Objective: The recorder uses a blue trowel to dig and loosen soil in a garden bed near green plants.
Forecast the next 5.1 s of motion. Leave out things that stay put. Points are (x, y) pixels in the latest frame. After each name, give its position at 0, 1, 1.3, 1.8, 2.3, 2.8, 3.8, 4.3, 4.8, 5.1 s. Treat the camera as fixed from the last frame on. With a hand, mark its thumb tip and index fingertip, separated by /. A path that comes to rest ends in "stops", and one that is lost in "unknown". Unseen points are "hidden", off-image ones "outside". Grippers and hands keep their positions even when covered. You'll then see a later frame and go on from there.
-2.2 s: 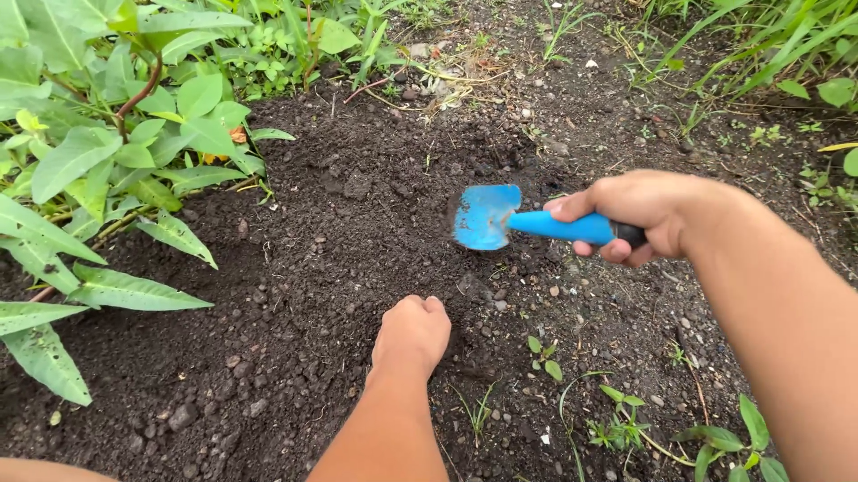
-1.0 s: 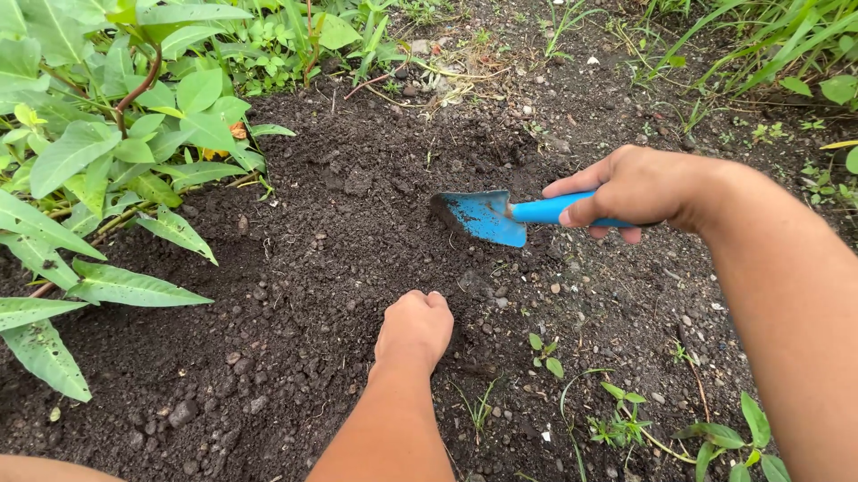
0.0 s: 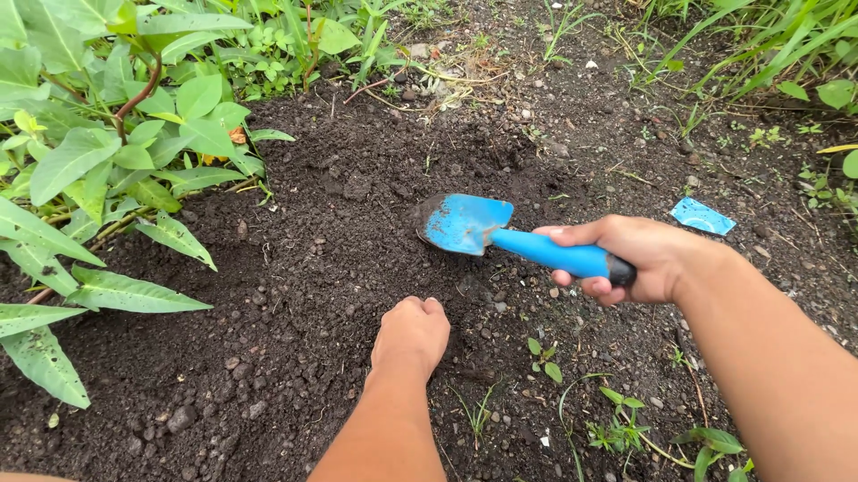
blue trowel: (520, 242) (603, 184) (536, 200) (454, 288) (439, 293) (428, 280) (302, 82) (297, 61) (329, 103) (357, 153)
left hand: (429, 301)/(425, 314) (426, 298)/(422, 312) (417, 301)/(416, 309) (359, 307)/(361, 323) (359, 302)/(361, 317) (361, 287)/(364, 302) (340, 281)/(347, 297) (341, 284)/(350, 302) (347, 287)/(353, 302) (351, 291)/(361, 308)
right hand: (552, 234)/(535, 238) (619, 181)/(607, 198) (591, 187)/(571, 197) (474, 283)/(464, 295) (459, 291)/(439, 289) (450, 285)/(436, 273) (299, 80)/(308, 89) (323, 72)/(301, 38) (376, 125)/(342, 102) (416, 167)/(375, 146)

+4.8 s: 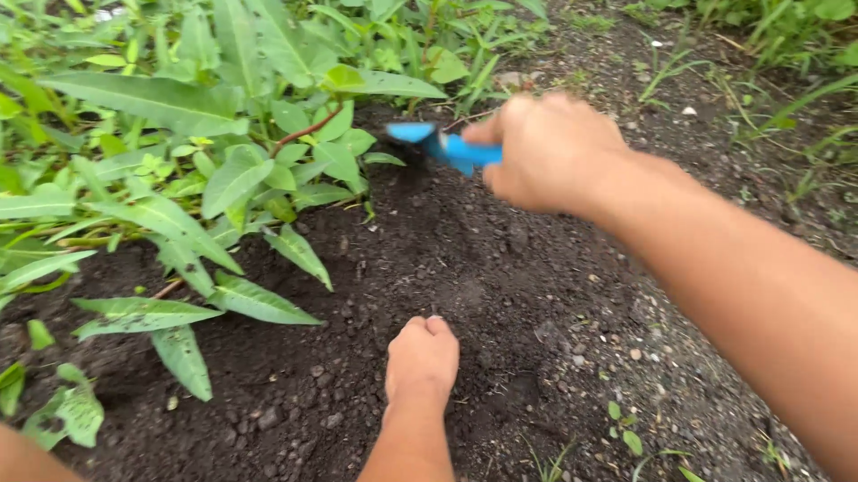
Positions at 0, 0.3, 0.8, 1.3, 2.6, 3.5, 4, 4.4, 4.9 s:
blue trowel: (456, 149) (476, 199) (457, 200) (414, 221) (481, 200) (461, 236) (453, 234) (430, 259) (422, 260)
left hand: (431, 317)/(430, 331) (435, 322)/(437, 338) (439, 324)/(439, 338) (441, 326)/(440, 339) (437, 337)/(439, 348) stops
right hand: (499, 175)/(466, 148) (535, 222)/(492, 193) (522, 226)/(501, 212) (474, 273)/(461, 238) (532, 220)/(509, 179) (513, 249)/(488, 220) (510, 245)/(484, 211) (495, 271)/(458, 241) (493, 263)/(457, 242)

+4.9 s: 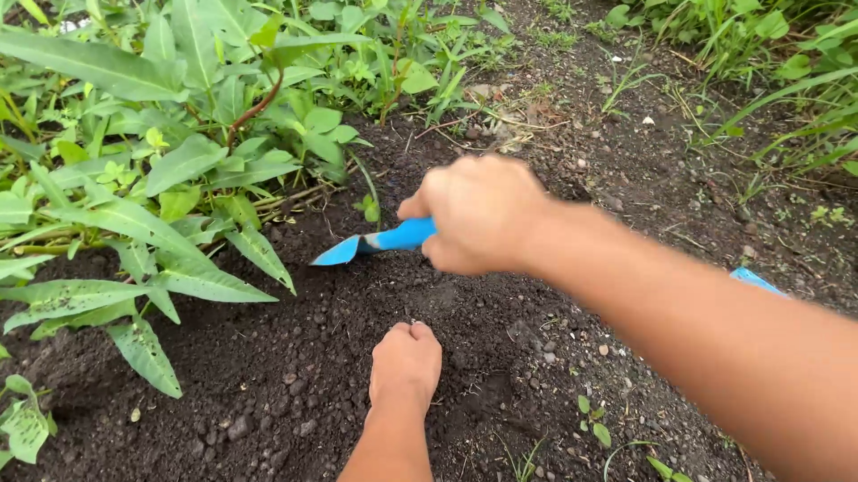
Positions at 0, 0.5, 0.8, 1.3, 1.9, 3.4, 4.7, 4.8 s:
blue trowel: (386, 241) (356, 238) (349, 232) (419, 192) (455, 226) (466, 173) (516, 255) (515, 249)
small green weed: (367, 208) (367, 208) (367, 208) (367, 208) (367, 208) (387, 167) (522, 200) (529, 194)
left hand: (415, 325)/(416, 339) (418, 318)/(416, 331) (412, 325)/(414, 337) (405, 299)/(406, 310) (423, 318)/(421, 331) (383, 198)/(375, 205) (517, 225)/(518, 234) (524, 220)/(527, 233)
right hand: (455, 241)/(420, 224) (415, 246)/(375, 218) (413, 238)/(383, 213) (472, 192)/(439, 162) (501, 223)/(484, 194) (494, 157)/(496, 144) (550, 234)/(539, 260) (542, 225)/(530, 254)

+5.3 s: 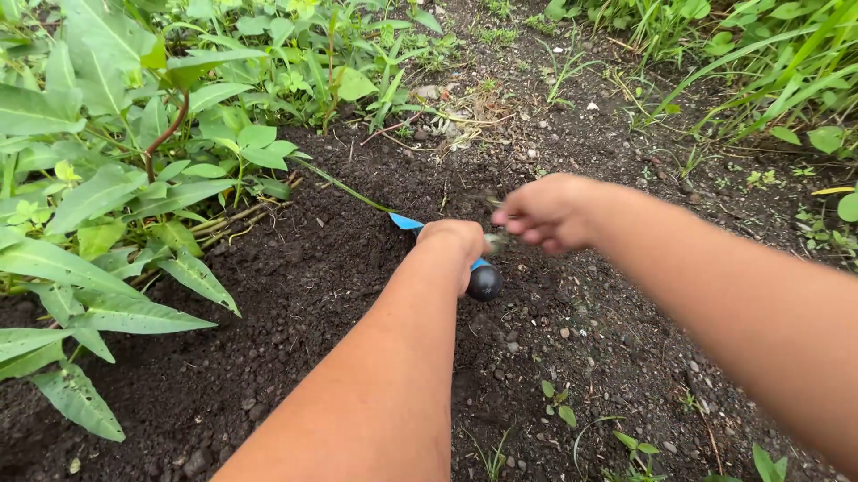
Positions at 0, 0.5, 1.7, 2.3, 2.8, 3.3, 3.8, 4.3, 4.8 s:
blue trowel: (449, 250) (461, 241) (454, 335) (465, 282) (421, 266) (522, 297) (502, 300) (429, 259) (475, 279)
small green weed: (495, 236) (541, 197) stops
left hand: (475, 237)/(472, 251) (509, 253)/(491, 263) (365, 319)/(369, 340) (353, 324)/(353, 332) (358, 321)/(364, 335) (383, 311)/(389, 322) (384, 311)/(384, 323) (385, 318)/(386, 331) (382, 363)/(382, 371)
right hand: (500, 215)/(500, 222) (490, 229)/(487, 268) (437, 362)/(442, 372) (452, 296)/(451, 301) (413, 289)/(421, 297) (505, 310)/(512, 315) (483, 307)/(490, 312) (416, 279)/(422, 283) (531, 293)/(492, 273)

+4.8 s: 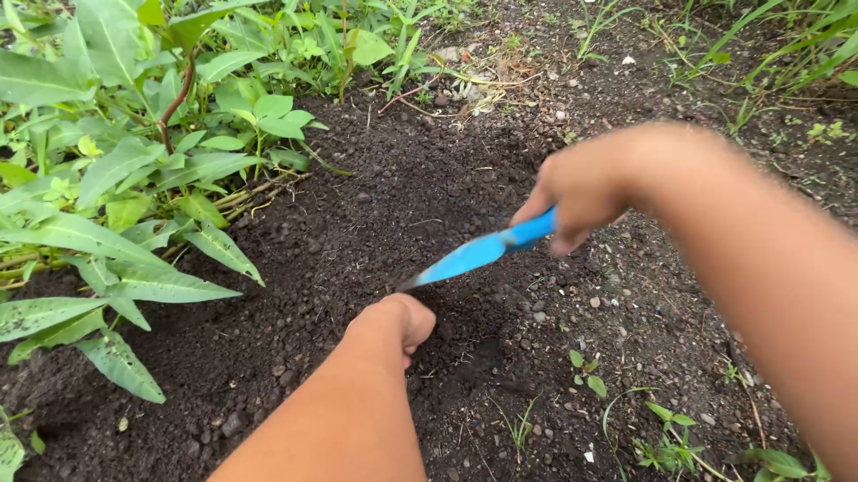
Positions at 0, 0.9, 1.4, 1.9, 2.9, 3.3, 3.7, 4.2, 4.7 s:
blue trowel: (503, 241) (504, 274) (502, 262) (446, 298) (491, 225) (532, 203) (496, 219) (496, 222) (515, 230)
left hand: (410, 329)/(410, 337) (354, 278)/(330, 288) (364, 254)/(354, 253) (369, 252)/(360, 255) (354, 275)/(342, 286) (371, 278)/(361, 285) (380, 281)/(369, 287) stops
right hand: (562, 254)/(521, 236) (545, 286)/(516, 270) (552, 272)/(514, 259) (475, 318)/(451, 292) (526, 247)/(501, 227) (528, 208)/(537, 220) (504, 236)/(492, 223) (496, 239)/(488, 231) (506, 232)/(501, 239)

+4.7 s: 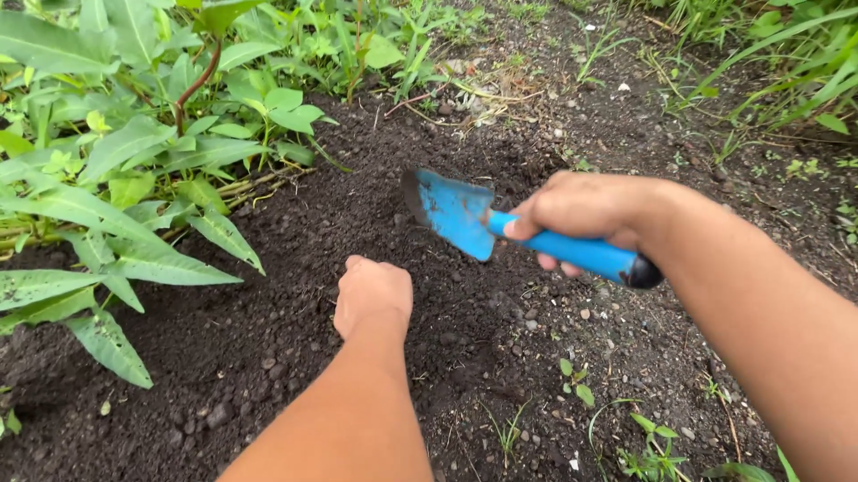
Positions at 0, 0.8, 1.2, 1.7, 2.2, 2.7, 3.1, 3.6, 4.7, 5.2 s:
blue trowel: (516, 230) (509, 267) (507, 272) (510, 245) (533, 269) (515, 279) (496, 276) (585, 244) (531, 327) (562, 317)
left hand: (380, 269)/(366, 276) (380, 269)/(366, 277) (382, 268)/(368, 275) (382, 267)/(368, 276) (385, 268)/(371, 276) (383, 268)/(370, 276) (382, 265)/(367, 273) (391, 262)/(376, 269) (409, 259)/(394, 266) (424, 255)/(405, 260)
right hand: (507, 230)/(501, 238) (501, 260)/(496, 277) (511, 256)/(486, 279) (508, 257)/(497, 248) (528, 265)/(530, 282) (514, 271)/(502, 287) (498, 262)/(477, 282) (600, 235)/(561, 249) (542, 319)/(514, 332) (577, 312)/(537, 314)

